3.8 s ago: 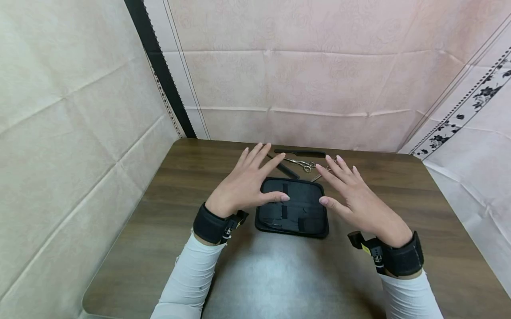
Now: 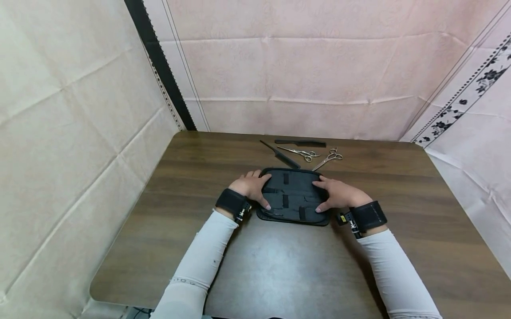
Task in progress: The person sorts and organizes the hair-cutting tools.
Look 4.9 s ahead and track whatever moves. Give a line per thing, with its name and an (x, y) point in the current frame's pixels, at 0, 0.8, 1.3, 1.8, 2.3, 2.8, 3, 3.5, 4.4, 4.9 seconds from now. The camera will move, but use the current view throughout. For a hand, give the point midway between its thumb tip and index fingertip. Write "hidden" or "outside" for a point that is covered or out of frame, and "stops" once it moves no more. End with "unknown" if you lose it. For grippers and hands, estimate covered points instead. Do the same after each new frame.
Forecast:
black comb with wide handle: (300, 143) (300, 143) (300, 143) (300, 143) (301, 144) (298, 144) (296, 143) (296, 143) (295, 139) (295, 131)

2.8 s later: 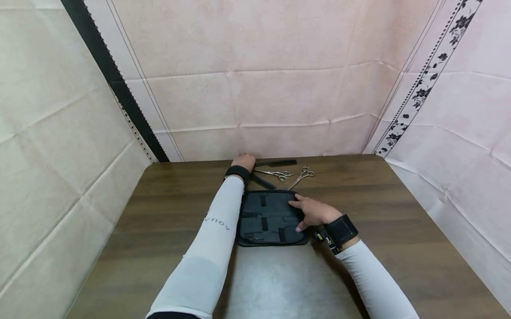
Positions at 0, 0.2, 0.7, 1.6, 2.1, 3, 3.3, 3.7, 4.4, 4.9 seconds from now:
black comb with wide handle: (271, 163) (269, 162) (270, 162) (268, 159) (266, 151) (243, 178) (231, 187) (231, 194) (236, 196) (236, 197)
left hand: (250, 167) (250, 165) (251, 167) (248, 160) (247, 151) (222, 170) (211, 177) (206, 188) (208, 195) (209, 194)

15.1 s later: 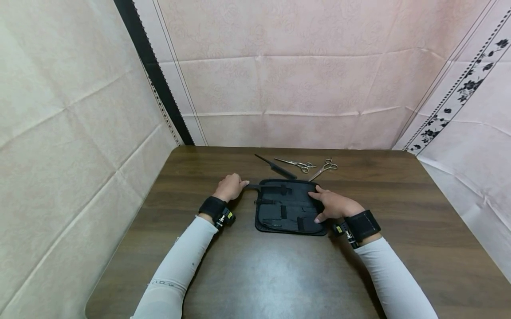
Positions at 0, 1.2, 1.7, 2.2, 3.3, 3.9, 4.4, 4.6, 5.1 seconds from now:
black comb with wide handle: (269, 188) (270, 188) (270, 189) (271, 189) (274, 196) stops
left hand: (242, 188) (243, 187) (244, 187) (244, 187) (247, 196) stops

